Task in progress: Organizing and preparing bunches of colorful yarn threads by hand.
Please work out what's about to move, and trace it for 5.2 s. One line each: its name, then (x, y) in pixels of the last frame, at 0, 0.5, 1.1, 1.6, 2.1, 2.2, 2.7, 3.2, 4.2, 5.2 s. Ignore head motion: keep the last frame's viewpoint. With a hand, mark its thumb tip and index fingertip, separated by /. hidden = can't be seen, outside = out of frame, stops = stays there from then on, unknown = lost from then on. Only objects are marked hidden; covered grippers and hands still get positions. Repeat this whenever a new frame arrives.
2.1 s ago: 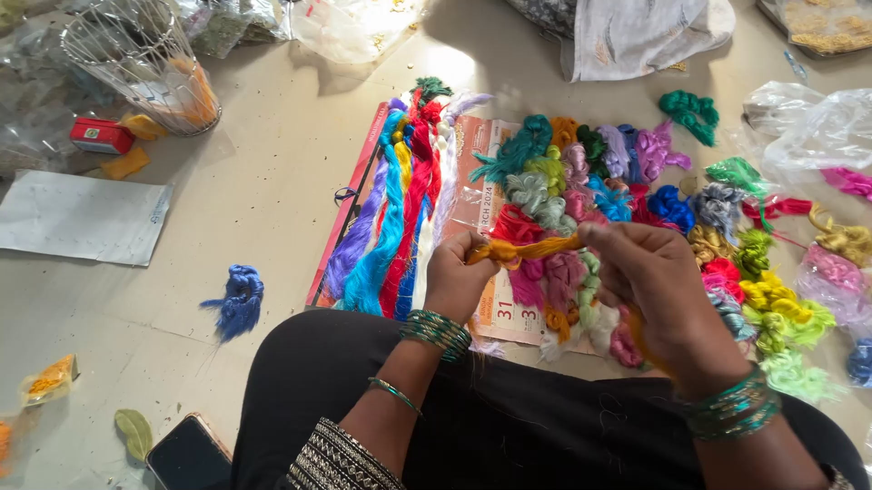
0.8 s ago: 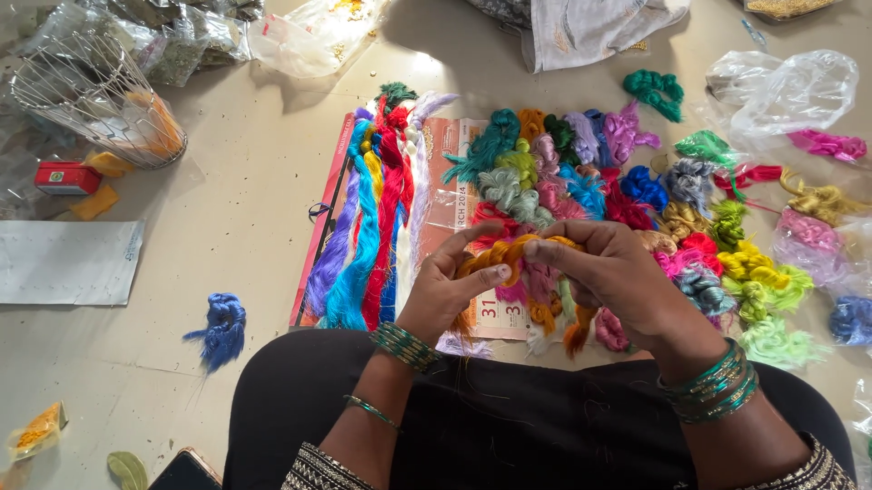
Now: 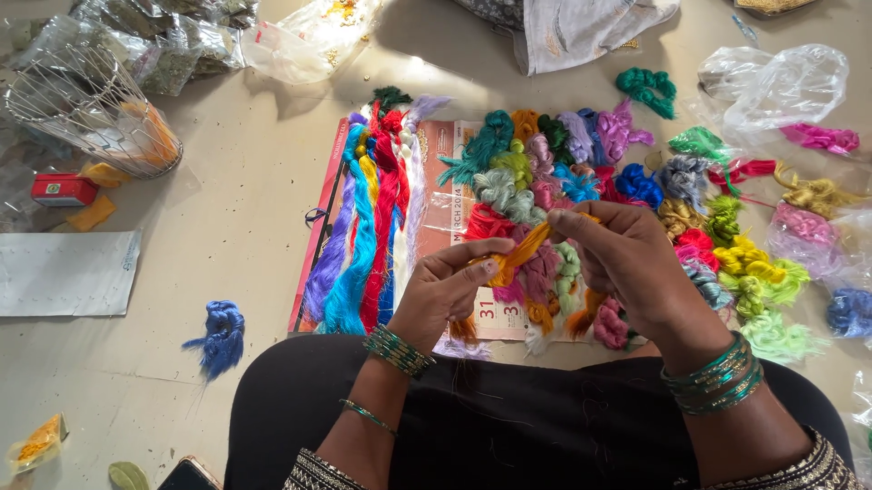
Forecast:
orange yarn skein: (525, 248) (520, 249) (518, 246) (517, 233) (537, 235) (537, 237) (554, 224) (567, 226) (538, 250) (565, 218)
left hand: (489, 266)/(507, 247) (467, 245)/(483, 247) (462, 242)/(490, 238) (417, 224)/(441, 241) (448, 253)/(455, 263) (449, 255)/(455, 270) (467, 282)/(473, 295) (435, 304)/(426, 300) (520, 313)/(503, 242) (467, 296)/(462, 299)
right hand: (565, 216)/(556, 242) (568, 212)/(572, 244) (568, 212)/(564, 239) (579, 203)/(577, 225) (588, 194)/(581, 219) (588, 194)/(581, 217) (610, 181)/(597, 197) (593, 190)/(585, 208) (538, 238)/(524, 244) (619, 175)/(609, 196)

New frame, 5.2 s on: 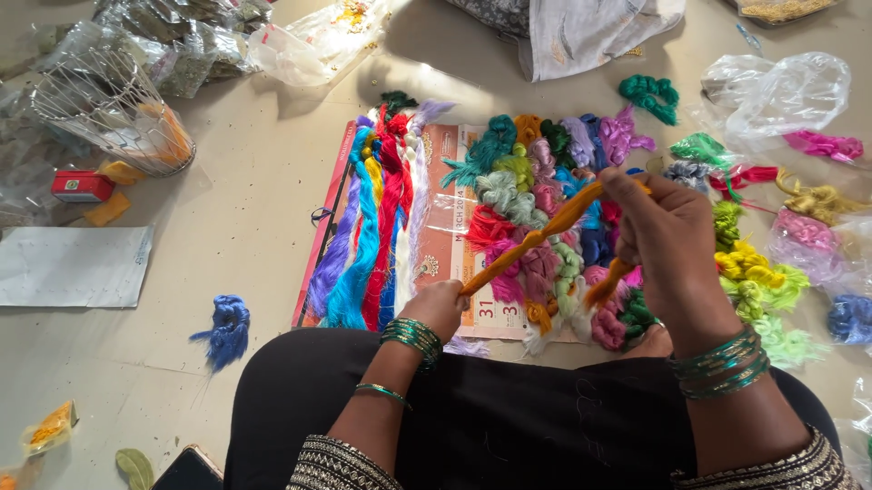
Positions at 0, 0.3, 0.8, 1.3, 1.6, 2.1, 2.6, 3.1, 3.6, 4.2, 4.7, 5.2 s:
orange yarn skein: (561, 219) (555, 251) (436, 312) (485, 317) (487, 328) (484, 296) (456, 303) (462, 305) (516, 307) (518, 294) (469, 346) (497, 284)
left hand: (465, 296)/(461, 300) (469, 270)/(475, 302) (440, 253)/(453, 255) (500, 363)/(497, 358) (490, 387)/(499, 362) (484, 319)/(480, 332) (460, 243)/(478, 293) (460, 243)/(499, 293) (504, 306)/(501, 309) (482, 292)/(485, 317) (476, 292)/(478, 314) (474, 282)/(471, 310)
right hand: (613, 176)/(604, 197) (558, 211)/(544, 227) (492, 365)/(460, 354) (489, 343)/(466, 244) (478, 353)/(448, 307) (524, 276)/(514, 257) (488, 297)/(474, 306) (468, 294)/(462, 300) (540, 254)/(550, 269) (689, 191)/(682, 177) (481, 294)/(461, 278) (525, 277)/(512, 278)

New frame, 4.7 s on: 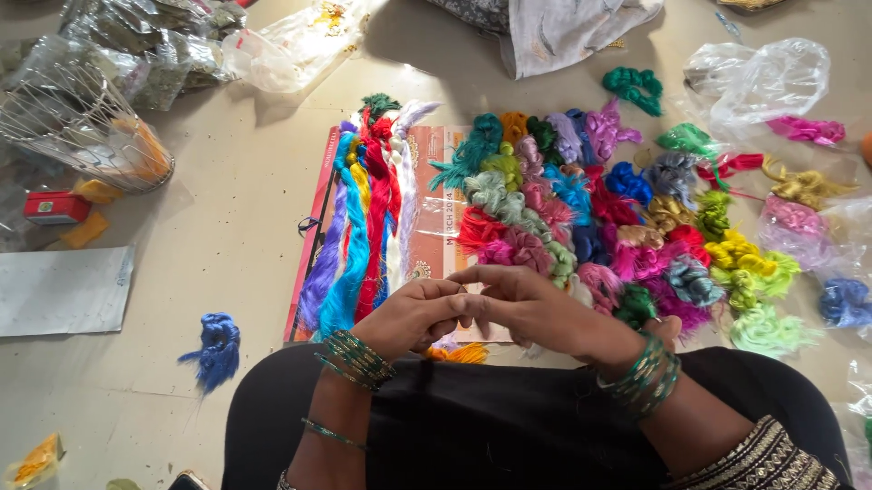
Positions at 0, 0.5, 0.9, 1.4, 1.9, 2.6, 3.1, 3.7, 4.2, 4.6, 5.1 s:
orange yarn skein: (458, 351) (484, 286) (444, 316) (475, 285) (473, 267) (421, 251) (456, 275) (475, 283) (475, 288) (469, 272) (456, 255)
left hand: (463, 295)/(465, 317) (460, 286)/(458, 314) (463, 285)/(461, 313) (459, 284)/(457, 313) (442, 270)/(445, 295) (397, 241)/(416, 253) (446, 267)/(458, 289) (475, 289)/(483, 305) (481, 301)/(481, 312) (465, 274)/(476, 292) (451, 256)/(467, 266)
right hand: (466, 298)/(447, 282) (511, 278)/(499, 279) (517, 251)/(504, 241) (502, 284)/(485, 287) (538, 254)/(522, 247) (509, 284)/(494, 272) (472, 310)/(454, 298) (497, 276)/(482, 263) (501, 276)/(487, 262) (532, 235)/(525, 205) (485, 265)/(487, 229)

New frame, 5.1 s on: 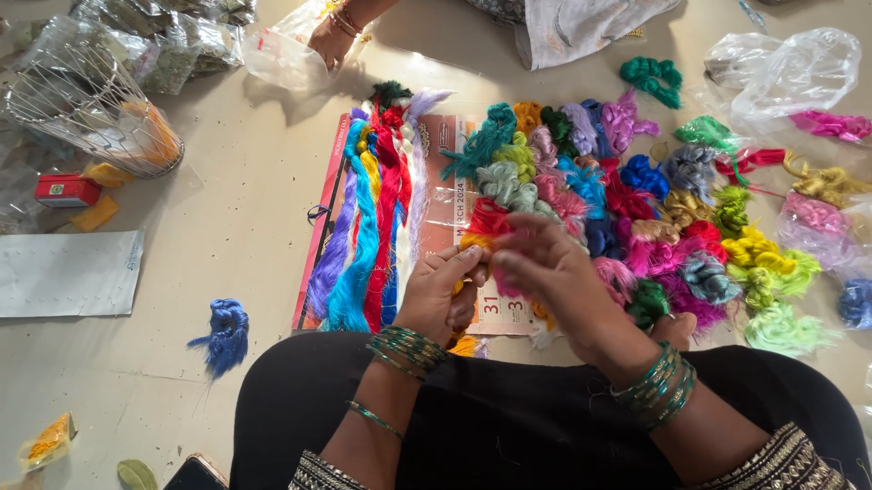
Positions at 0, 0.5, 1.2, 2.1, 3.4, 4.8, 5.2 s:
orange yarn skein: (474, 249) (472, 252) (483, 253) (500, 252) (496, 252) (507, 268) (527, 270)
left hand: (469, 250)/(484, 260) (469, 249)/(481, 264) (481, 256)/(492, 273) (501, 263)/(501, 254) (498, 262)/(508, 262) (511, 293)/(521, 300) (508, 286)/(514, 298)
right hand: (504, 259)/(506, 223) (501, 272)/(498, 254) (505, 277)/(505, 248) (527, 262)/(535, 246) (528, 261)/(520, 248) (500, 269)/(501, 287) (511, 266)/(513, 277)

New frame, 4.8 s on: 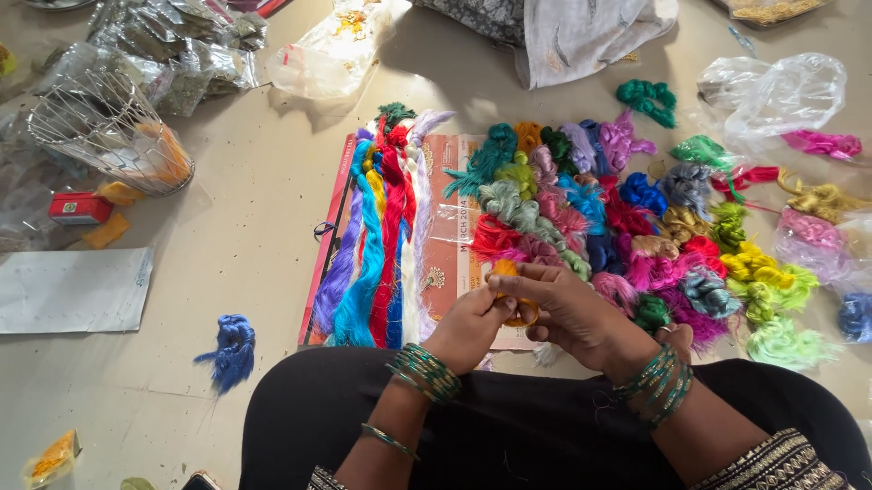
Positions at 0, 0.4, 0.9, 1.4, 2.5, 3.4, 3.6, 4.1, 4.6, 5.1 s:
orange yarn skein: (507, 276) (528, 277) (512, 284) (511, 292) (492, 280) (484, 275) (493, 281) (489, 273) (502, 266) (506, 267)
left hand: (511, 301)/(522, 307) (509, 294)/(514, 306) (505, 295)/(513, 290) (505, 290)/(508, 295) (480, 277)/(515, 282) (478, 279)/(490, 282) (493, 283)/(502, 292) (478, 268)/(484, 265) (494, 267)/(490, 267) (500, 270)/(494, 270)
right hand: (501, 277)/(502, 294) (511, 274)/(514, 285) (514, 270)/(506, 283) (523, 269)/(511, 274) (532, 258)/(516, 253) (508, 279)/(505, 274) (509, 267)/(507, 272) (497, 298)/(492, 281) (508, 283)/(501, 278) (516, 277)/(506, 274)

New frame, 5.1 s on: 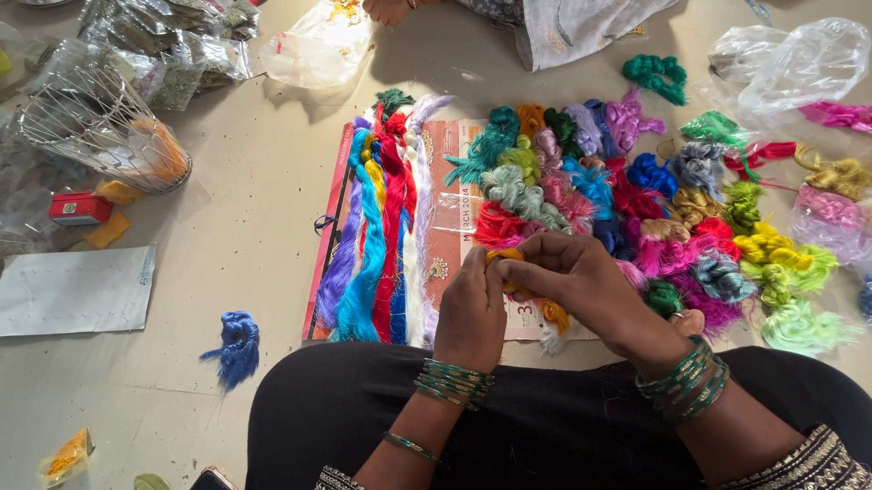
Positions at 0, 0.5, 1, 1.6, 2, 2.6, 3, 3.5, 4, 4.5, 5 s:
orange yarn skein: (504, 259) (514, 259) (521, 260) (512, 268) (500, 269) (494, 260) (515, 257) (518, 253) (503, 268) (538, 247) (565, 233)
left hand: (499, 262)/(493, 262) (508, 266)/(499, 267) (514, 268)/(508, 246) (501, 265)/(507, 268) (483, 261)/(494, 268) (502, 267)/(503, 269) (490, 275)/(498, 269) (490, 276)/(491, 277) (494, 273)/(499, 274) (508, 302)/(510, 293) (463, 299)/(466, 310)
right hand: (514, 269)/(504, 266) (525, 266)/(518, 260) (526, 260)/(519, 260) (524, 263)/(514, 261) (536, 253)/(524, 237) (513, 266)/(507, 251) (556, 242)/(547, 232) (558, 235)/(545, 235) (513, 267)/(496, 219) (606, 206)/(578, 194) (713, 157)/(684, 152)

